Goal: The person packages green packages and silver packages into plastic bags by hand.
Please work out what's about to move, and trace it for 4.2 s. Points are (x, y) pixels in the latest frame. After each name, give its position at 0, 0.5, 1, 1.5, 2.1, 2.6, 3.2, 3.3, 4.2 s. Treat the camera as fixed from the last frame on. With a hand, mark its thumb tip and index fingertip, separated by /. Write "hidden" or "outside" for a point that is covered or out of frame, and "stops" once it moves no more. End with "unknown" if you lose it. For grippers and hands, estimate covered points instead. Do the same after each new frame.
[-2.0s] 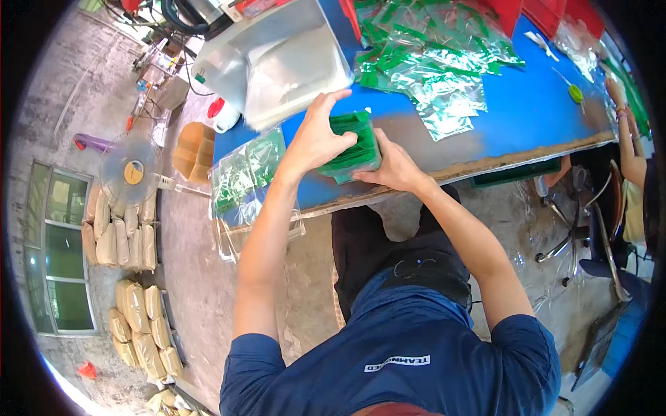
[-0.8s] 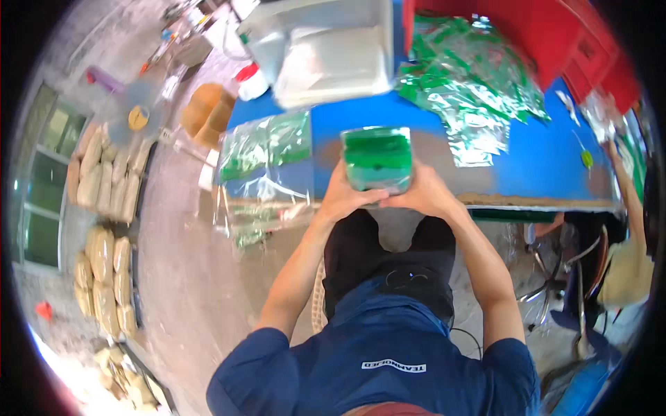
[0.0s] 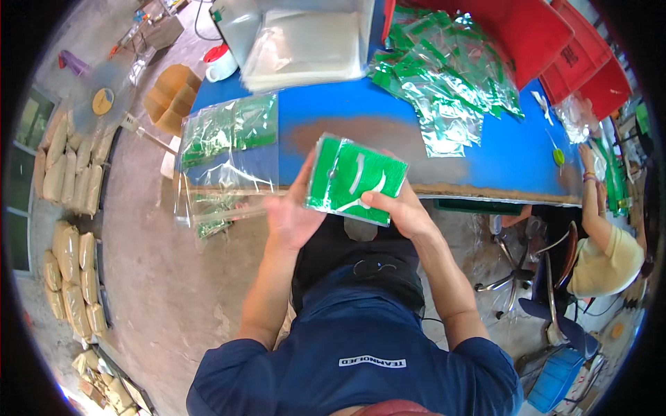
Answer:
stack of green and silver packets: (356, 180) (336, 192) (370, 128) (361, 121) (349, 138) (303, 127) (303, 126) (309, 123) (344, 116)
large clear plastic bag: (229, 156) (229, 156) (230, 155) (260, 143) (281, 142) (316, 158) (322, 150) (329, 152) (349, 159)
left hand: (288, 185)/(322, 150) (306, 193)/(301, 175) (222, 189)/(220, 175) (284, 160)/(281, 152) (299, 137)/(294, 135) (323, 141)/(314, 125) (260, 141)/(260, 119) (262, 141)/(262, 117) (309, 133)/(305, 93)
right hand: (366, 192)/(379, 154) (361, 198)/(375, 148) (375, 150)/(416, 119) (380, 128)/(390, 99) (357, 132)/(355, 130) (307, 127)/(304, 129) (318, 138)/(339, 125) (317, 141)/(345, 122) (388, 194)/(386, 185)

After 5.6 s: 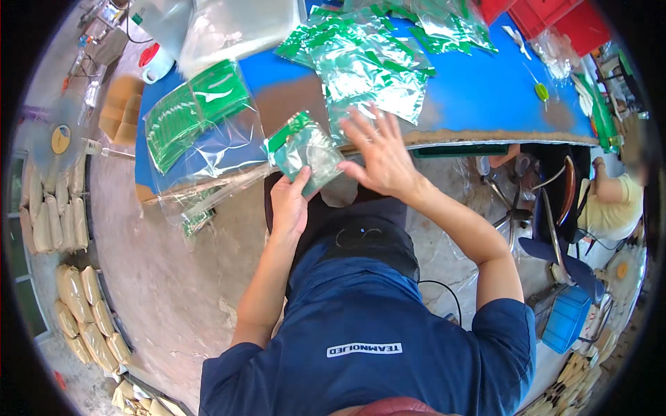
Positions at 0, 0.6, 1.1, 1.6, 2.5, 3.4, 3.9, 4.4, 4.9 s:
stack of green and silver packets: (305, 153) (294, 160) (294, 159) (314, 156) (298, 150) (294, 168) (309, 165) (299, 172) (304, 158)
left hand: (305, 168)/(309, 161) (294, 177)/(288, 165) (293, 179)/(291, 165) (326, 182)/(317, 160) (305, 177)/(299, 158) (304, 189)/(299, 165) (322, 191)/(312, 165) (307, 196)/(303, 173) (315, 180)/(307, 159)
right hand: (338, 175)/(340, 130) (330, 171)/(326, 150) (372, 125)/(366, 115) (371, 128)/(368, 107) (352, 102)/(367, 86) (332, 131)/(337, 85) (350, 137)/(349, 138) (320, 87)/(327, 59) (347, 142)/(336, 134)

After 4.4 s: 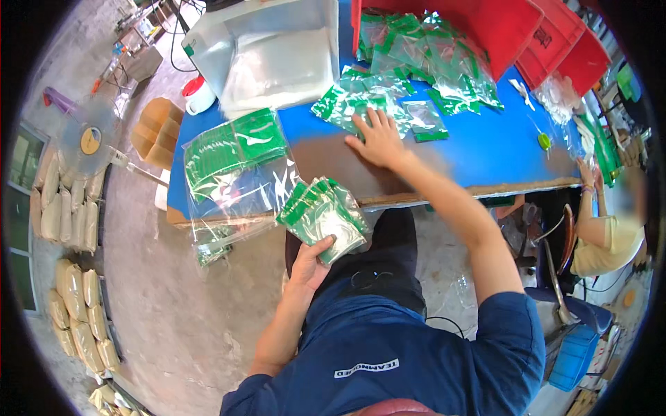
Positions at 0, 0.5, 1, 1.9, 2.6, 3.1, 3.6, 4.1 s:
stack of green and silver packets: (324, 217) (330, 205) (324, 211) (307, 212) (320, 207) (337, 205) (331, 204) (318, 206)
green and silver packet: (426, 121) (426, 121) (426, 121) (426, 121) (368, 195) hidden hidden hidden
left hand: (330, 239)/(327, 219) (339, 226)/(331, 207) (331, 229)/(329, 209) (314, 239)/(309, 218) (323, 237)/(320, 216) (346, 233)/(344, 212) (336, 230)/(333, 210) (320, 234)/(318, 216)
right hand: (348, 142)/(355, 116) (369, 195)/(360, 187) (365, 211)/(353, 197) (349, 158)/(353, 131) (356, 172)/(358, 196) (358, 107)/(368, 87) (369, 206)/(362, 192) (359, 159)/(354, 150)

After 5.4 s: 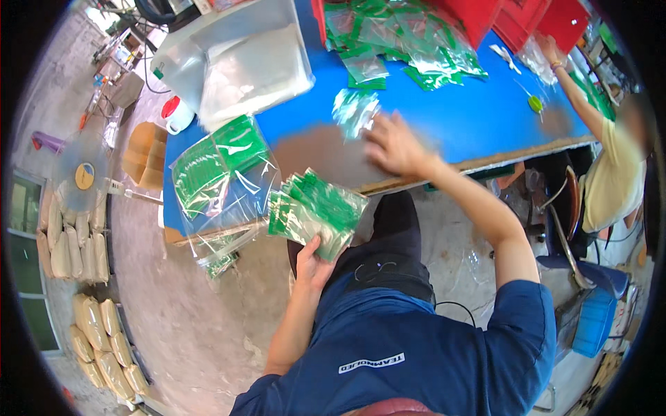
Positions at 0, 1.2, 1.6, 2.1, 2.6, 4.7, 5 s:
stack of green and silver packets: (315, 212) (307, 227) (297, 225) (393, 236) (323, 143) (315, 213) (317, 215)
green and silver packet: (355, 111) (328, 120) (350, 173) hidden hidden hidden hidden
green and silver packet: hidden hidden hidden hidden hidden (371, 139) (380, 154)
loose pile of green and silver packets: (401, 40) (401, 40) (401, 40) (401, 40) (400, 37) (370, 92) (370, 92)
left hand: (317, 237)/(322, 217) (296, 261)/(307, 237) (298, 264)/(297, 232) (355, 257)/(377, 226) (342, 172)/(327, 164) (312, 242)/(315, 223) (311, 247)/(316, 226)
right hand: (367, 152)/(365, 130) (309, 164)/(315, 130) (362, 193)/(348, 170) (380, 210)/(381, 200) (426, 36)/(442, 14) (371, 181)/(371, 158) (378, 178)/(385, 151)

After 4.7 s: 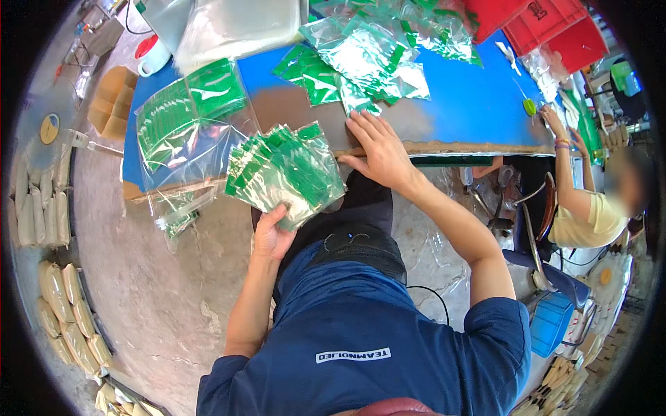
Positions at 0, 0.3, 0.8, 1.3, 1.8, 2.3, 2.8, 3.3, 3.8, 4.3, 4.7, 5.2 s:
stack of green and silver packets: (285, 174) (287, 176) (290, 173) (289, 171) (277, 185) (261, 199) (273, 107) (310, 112) (318, 105) (315, 153) (322, 172) (304, 148)
green and silver packet: (358, 101) (365, 119) (373, 106) (302, 173) hidden hidden hidden hidden hidden hidden hidden hidden
green and silver packet: (322, 80) (322, 80) (322, 80) (322, 80) (317, 77) (330, 95) hidden hidden hidden hidden hidden hidden
left hand: (279, 205)/(283, 185) (278, 210)/(284, 188) (293, 197)/(291, 176) (277, 181)/(297, 169) (279, 222)/(275, 197) (253, 242)/(262, 203) (290, 152)/(274, 117) (319, 140)/(269, 76) (325, 139)/(285, 81) (311, 186)/(308, 135) (275, 193)/(280, 123) (321, 190)/(311, 154)
right hand: (351, 145)/(355, 121) (358, 143)/(371, 116) (386, 108)/(379, 92) (321, 174)/(298, 168) (297, 120)/(306, 81) (341, 122)/(343, 101) (324, 139)/(336, 77) (313, 137)/(330, 84) (324, 147)/(333, 94) (345, 131)/(304, 171) (347, 189)/(339, 142) (313, 172)/(353, 108)

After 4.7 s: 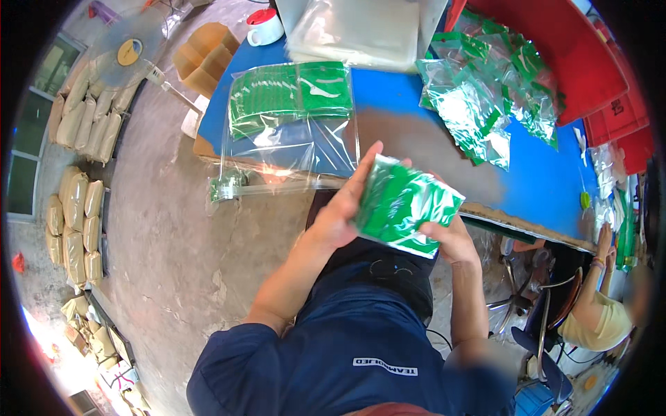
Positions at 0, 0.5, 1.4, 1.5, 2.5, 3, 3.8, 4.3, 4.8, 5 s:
large clear plastic bag: (289, 127) (289, 127) (289, 127) (289, 127) (297, 122) (301, 119) (330, 122) (347, 139) (342, 151) (376, 151)
stack of green and silver packets: (408, 206) (399, 178) (409, 242) (405, 243) (390, 223) (390, 214) (391, 158) (365, 170) hidden hidden
left hand: (374, 212)/(386, 146) (402, 221)/(400, 185) (380, 230)/(419, 226) (375, 229)/(414, 223) (253, 164)/(261, 138) (274, 145)/(283, 134) (367, 124)/(366, 120) (395, 137)/(397, 134) (428, 125)/(424, 121) (424, 140)/(420, 125)
right hand: (423, 229)/(425, 183) (400, 203)/(449, 158) (420, 222)/(405, 202) (415, 223)/(401, 203) (412, 202)/(394, 192) (405, 197)/(396, 183) (393, 140)/(382, 142) (363, 125)/(351, 125) (418, 136)/(389, 119) (400, 124)/(381, 116)

